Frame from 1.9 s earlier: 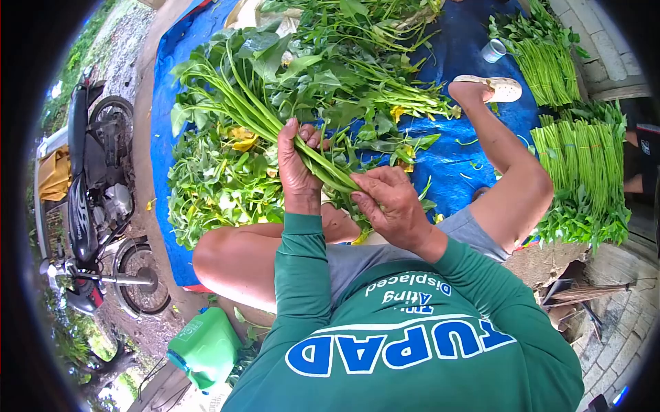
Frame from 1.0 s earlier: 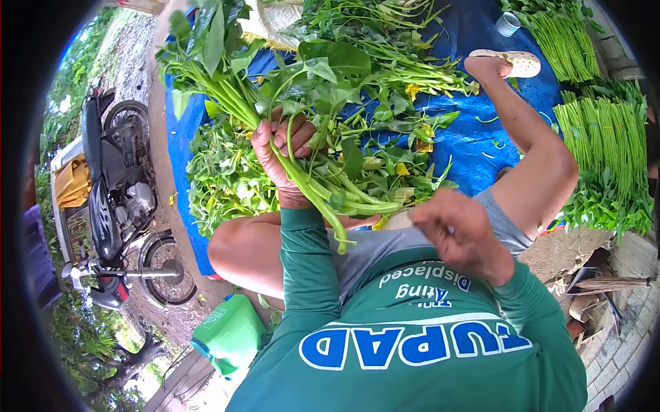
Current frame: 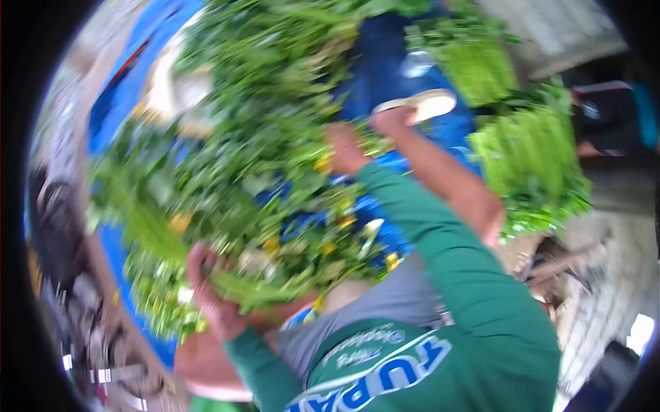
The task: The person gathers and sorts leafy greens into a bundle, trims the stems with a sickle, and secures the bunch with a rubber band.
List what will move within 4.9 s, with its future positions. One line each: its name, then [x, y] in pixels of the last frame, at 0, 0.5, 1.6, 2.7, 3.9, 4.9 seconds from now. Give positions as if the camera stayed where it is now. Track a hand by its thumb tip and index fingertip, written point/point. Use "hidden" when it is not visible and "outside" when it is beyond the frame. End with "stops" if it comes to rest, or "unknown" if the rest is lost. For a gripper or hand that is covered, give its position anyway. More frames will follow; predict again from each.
bunch of water spinach: [170, 245] [159, 206] [163, 273] [189, 241] [245, 229] [197, 249]
handful of loose water spinach: [315, 152] [297, 147] [301, 226] stops
water spinach stalk: hidden hidden [296, 161] [288, 142] [255, 221] hidden
left hand: [195, 247]/[200, 252] [198, 225]/[203, 236] [188, 264]/[192, 264] [228, 249]/[233, 251] [264, 235]/[280, 231] [229, 245]/[234, 248]
right hand: [323, 161]/[323, 129] [324, 175]/[320, 149] [327, 195]/[322, 184] [321, 205]/[328, 191] [274, 245]/[276, 236] [300, 179]/[304, 177]

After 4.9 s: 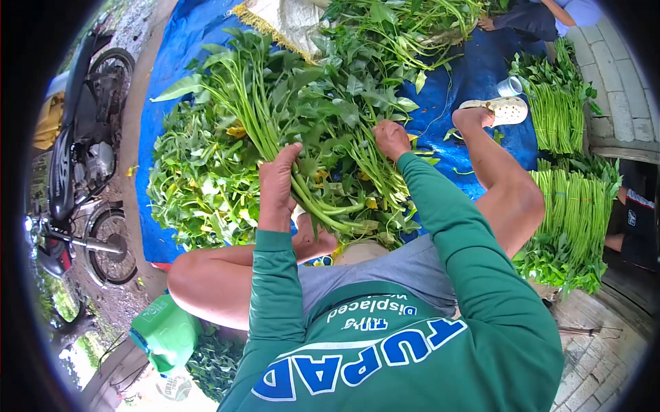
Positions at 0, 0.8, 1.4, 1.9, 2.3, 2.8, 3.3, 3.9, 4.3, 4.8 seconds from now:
bunch of water spinach: [263, 136] [281, 133] [301, 129] [296, 130] [285, 130] [298, 129] [309, 156] [282, 136] [261, 136] [223, 148]
water spinach stalk: [366, 115] [375, 79] [323, 110] [311, 108] hidden hidden hidden hidden hidden hidden
water spinach stalk: hidden hidden hidden hidden [361, 84] [328, 85] [322, 145] hidden hidden hidden
left hand: [299, 146]/[301, 152] [321, 153]/[320, 154] [327, 144]/[331, 142] [316, 148]/[325, 139] [318, 149]/[319, 149] [326, 149]/[327, 145] [333, 178]/[334, 175] [302, 158]/[306, 159] [290, 150]/[293, 154] [247, 148]/[250, 155]
right hand: [377, 129]/[380, 129] [378, 99]/[376, 96] [328, 131]/[330, 132] [311, 126]/[315, 128] [358, 112]/[370, 111] [332, 120]/[342, 120] [325, 166]/[332, 175] [334, 162]/[344, 167] [325, 213]/[331, 207] [362, 249]/[367, 245]

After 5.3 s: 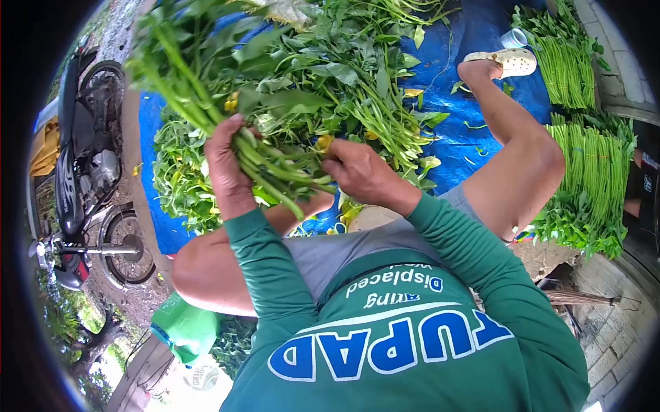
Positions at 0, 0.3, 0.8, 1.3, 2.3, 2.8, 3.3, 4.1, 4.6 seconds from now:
bunch of water spinach: [206, 111] [203, 109] [264, 79] [260, 85] [307, 95] [318, 116] [295, 102] [255, 101] [256, 98]
water spinach stalk: hidden hidden [384, 71] [418, 40] [376, 31] [328, 115] hidden hidden hidden
water spinach stalk: hidden hidden hidden hidden hidden hidden hidden [386, 97] [401, 70]
left hand: [234, 118]/[237, 120] [232, 107]/[237, 112] [299, 99]/[297, 104] [292, 101]/[293, 108] [338, 107]/[338, 114] [346, 128]/[346, 130] [325, 112]/[322, 114] [283, 106]/[278, 107] [286, 108]/[285, 109]
right hand: [327, 164]/[330, 159] [387, 107]/[386, 104] [393, 96]/[395, 98] [440, 58]/[431, 53] [410, 85]/[411, 79] [353, 144]/[351, 153] [374, 141]/[375, 142] [400, 116]/[403, 112] [434, 84]/[425, 91]

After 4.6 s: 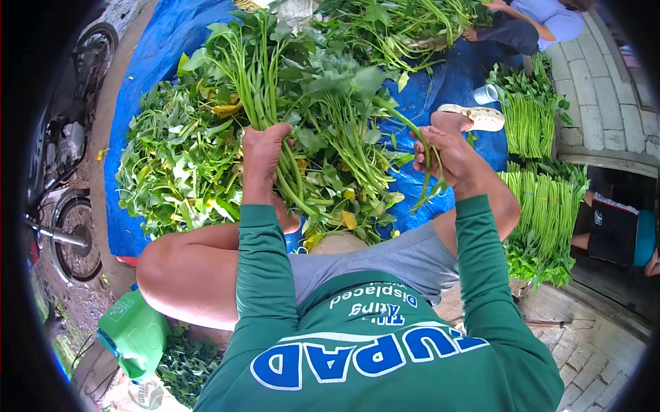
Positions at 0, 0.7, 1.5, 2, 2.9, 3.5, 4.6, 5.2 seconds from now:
bunch of water spinach: [261, 108] [266, 107] [302, 116] [314, 135] [254, 113] [273, 112] [305, 126] [303, 138]
water spinach stalk: [397, 113] [468, 83] [399, 87] [326, 135] hidden hidden hidden hidden
water spinach stalk: hidden hidden hidden hidden hidden [366, 128] [382, 59] [313, 135]
left hand: [287, 126]/[284, 126] [293, 126]/[289, 130] [326, 137]/[313, 133] [337, 153]/[334, 152] [283, 125]/[280, 130] [300, 129]/[296, 133] [330, 142]/[329, 145] [331, 156]/[330, 160]
right hand: [422, 130]/[413, 135] [520, 123]/[513, 121] [412, 135]/[410, 130] [339, 170]/[336, 171] [345, 223]/[343, 212] [374, 145]/[381, 147] [387, 102]/[394, 97] [328, 167]/[329, 165]

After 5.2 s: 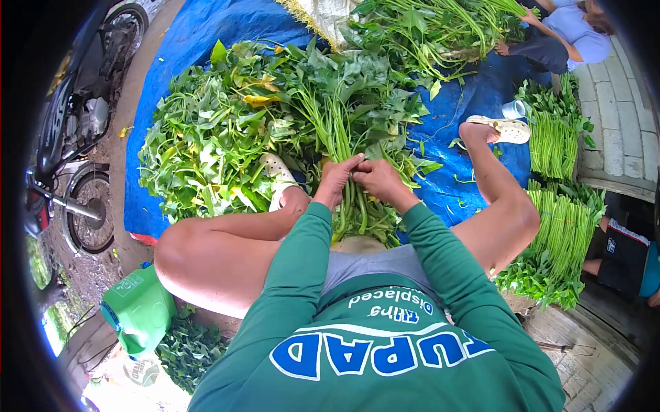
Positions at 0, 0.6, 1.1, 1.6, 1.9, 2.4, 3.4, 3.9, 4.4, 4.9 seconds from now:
bunch of water spinach: [336, 136] [349, 121] [349, 114] [339, 118] [277, 106] [296, 112] [324, 109] [332, 114] [339, 118] [320, 109]
water spinach stalk: hidden hidden hidden hidden [384, 123] [394, 110] [377, 73] [359, 105] [356, 109] hidden
left hand: [362, 156]/[360, 161] [366, 161]/[356, 150] [365, 162]/[355, 147] [358, 155]/[353, 151] [312, 124]/[306, 124] [325, 127]/[315, 128] [355, 128]/[343, 133] [359, 129]/[354, 132] [361, 136]/[358, 133] [350, 125]/[347, 123]
right hand: [359, 167]/[359, 165] [394, 89]/[395, 90] [383, 82]/[391, 78] [365, 100]/[360, 97] [391, 144]/[396, 148] [411, 130]/[404, 125] [420, 118]/[418, 107] [385, 137]/[385, 129] [367, 160]/[371, 158] [358, 187]/[372, 169]

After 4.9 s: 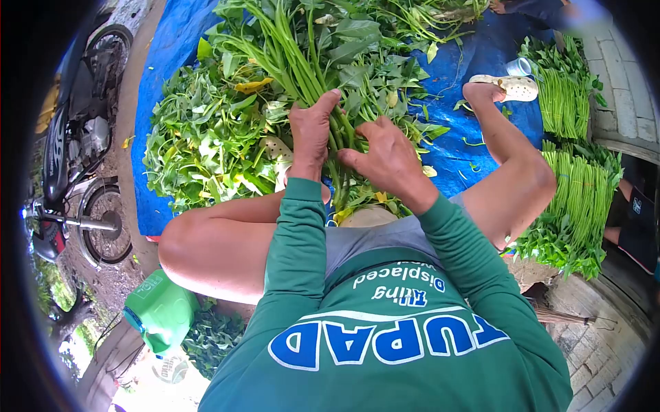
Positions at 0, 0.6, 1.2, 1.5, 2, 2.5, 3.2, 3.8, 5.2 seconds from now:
bunch of water spinach: [302, 82] [267, 85] [282, 82] [255, 85] [250, 86] [270, 84] [270, 94] [267, 86] [334, 99]
water spinach stalk: hidden hidden hidden hidden hidden hidden hidden [379, 109] [356, 66]
left hand: [336, 93]/[333, 93] [293, 87]/[298, 91] [314, 87]/[316, 92] [283, 81]/[288, 89] [283, 83]/[285, 92] [304, 85]/[302, 87] [299, 88]/[297, 92] [295, 89]/[299, 94] [360, 114]/[361, 116]
right hand: [351, 156]/[365, 136] [381, 133]/[377, 129] [360, 153]/[361, 152] [412, 158]/[412, 152] [379, 189]/[382, 185] [337, 150]/[346, 141] [321, 174]/[331, 122] [392, 123]/[393, 123] [384, 101]/[382, 105]

